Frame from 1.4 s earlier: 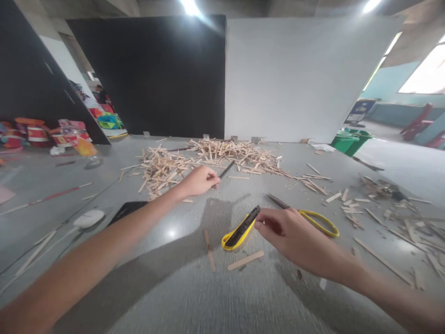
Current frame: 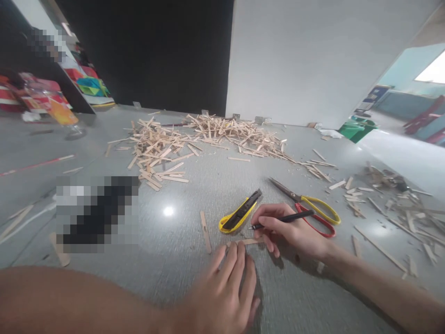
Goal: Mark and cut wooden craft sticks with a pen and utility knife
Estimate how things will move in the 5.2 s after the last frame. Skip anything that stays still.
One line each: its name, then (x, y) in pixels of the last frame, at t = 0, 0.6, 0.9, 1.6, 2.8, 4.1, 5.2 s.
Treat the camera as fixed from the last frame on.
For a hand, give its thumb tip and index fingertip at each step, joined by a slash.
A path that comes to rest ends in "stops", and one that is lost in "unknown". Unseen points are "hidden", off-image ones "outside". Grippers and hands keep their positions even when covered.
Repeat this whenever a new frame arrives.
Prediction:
black pen: (284, 219) (286, 234) (290, 236) (291, 234) (288, 235) (292, 233) (288, 230)
left hand: (261, 295)/(252, 260) (263, 300)/(254, 259) (264, 303)/(254, 259) (257, 305)/(253, 260) stops
right hand: (255, 217)/(254, 228) (247, 237)/(261, 247) (249, 234)/(269, 249) (250, 234)/(270, 248) (252, 234)/(272, 247) (251, 234)/(270, 246) (249, 231)/(267, 245)

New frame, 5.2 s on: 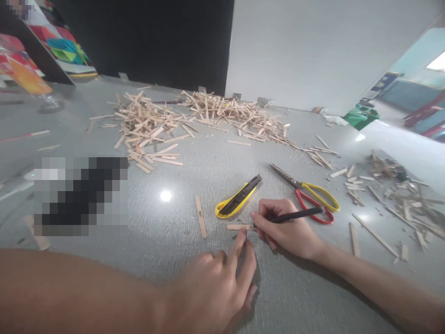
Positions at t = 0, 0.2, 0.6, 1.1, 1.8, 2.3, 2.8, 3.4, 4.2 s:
black pen: (289, 217) (289, 217) (287, 218) (287, 219) (296, 212) (287, 257) (293, 247) (287, 221) (286, 221)
left hand: (250, 287)/(250, 245) (248, 286)/(250, 246) (249, 287)/(250, 247) (250, 287)/(250, 248) (257, 280)/(252, 244) (257, 283)/(251, 247) stops
right hand: (246, 218)/(265, 231) (245, 218)/(265, 232) (245, 217)/(263, 232) (248, 218)/(268, 232) (252, 204)/(266, 222) (251, 232)/(261, 236) (254, 224)/(266, 235) (244, 222)/(258, 232) (245, 216)/(264, 231)

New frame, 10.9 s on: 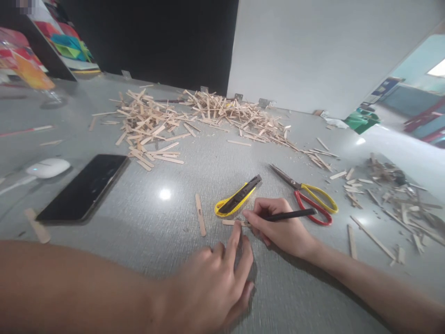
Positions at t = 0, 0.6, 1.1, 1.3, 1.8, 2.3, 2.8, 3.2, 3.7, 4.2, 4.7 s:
black pen: (282, 216) (281, 217) (285, 215) (285, 215) (285, 216) (285, 216) (283, 215) (282, 216) (282, 215) (281, 214) (291, 213)
right hand: (240, 211)/(257, 228) (240, 213)/(258, 230) (244, 212)/(262, 229) (245, 213)/(264, 229) (244, 215)/(265, 230) (246, 216)/(267, 230) (244, 213)/(263, 229) (242, 213)/(261, 229) (246, 214)/(266, 229) (242, 209)/(258, 226) (247, 205)/(264, 222)

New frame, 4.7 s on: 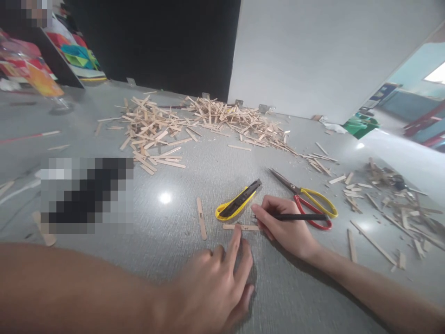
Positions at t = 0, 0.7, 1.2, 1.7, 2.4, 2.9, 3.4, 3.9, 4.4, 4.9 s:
black pen: (291, 217) (290, 241) (297, 220) (290, 222) (287, 225) stops
right hand: (247, 209)/(265, 226) (252, 225)/(256, 237) (252, 212)/(258, 221) (246, 220)/(259, 229) (244, 222)/(263, 237) (244, 220)/(262, 238) (243, 221)/(261, 239) (244, 220)/(263, 238) stops

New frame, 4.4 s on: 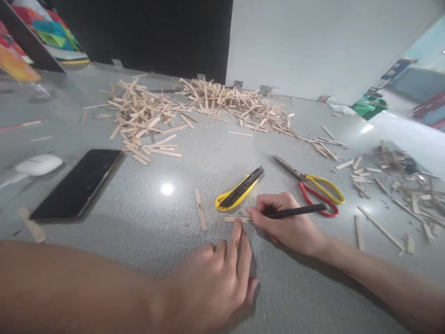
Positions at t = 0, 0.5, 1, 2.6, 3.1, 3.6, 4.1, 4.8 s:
black pen: (290, 212) (290, 212) (290, 212) (295, 196) (295, 201) (295, 203) stops
left hand: (252, 276)/(245, 235) (251, 275)/(245, 234) (251, 274)/(245, 234) (196, 152)/(194, 142) (200, 189)/(199, 177) (204, 180)/(201, 168) unknown
right hand: (246, 210)/(268, 228) (248, 209)/(267, 228) (248, 212)/(268, 227) (256, 189)/(265, 207) (253, 193)/(264, 212) (252, 197)/(265, 214) (250, 200)/(265, 213) (248, 204)/(264, 215)

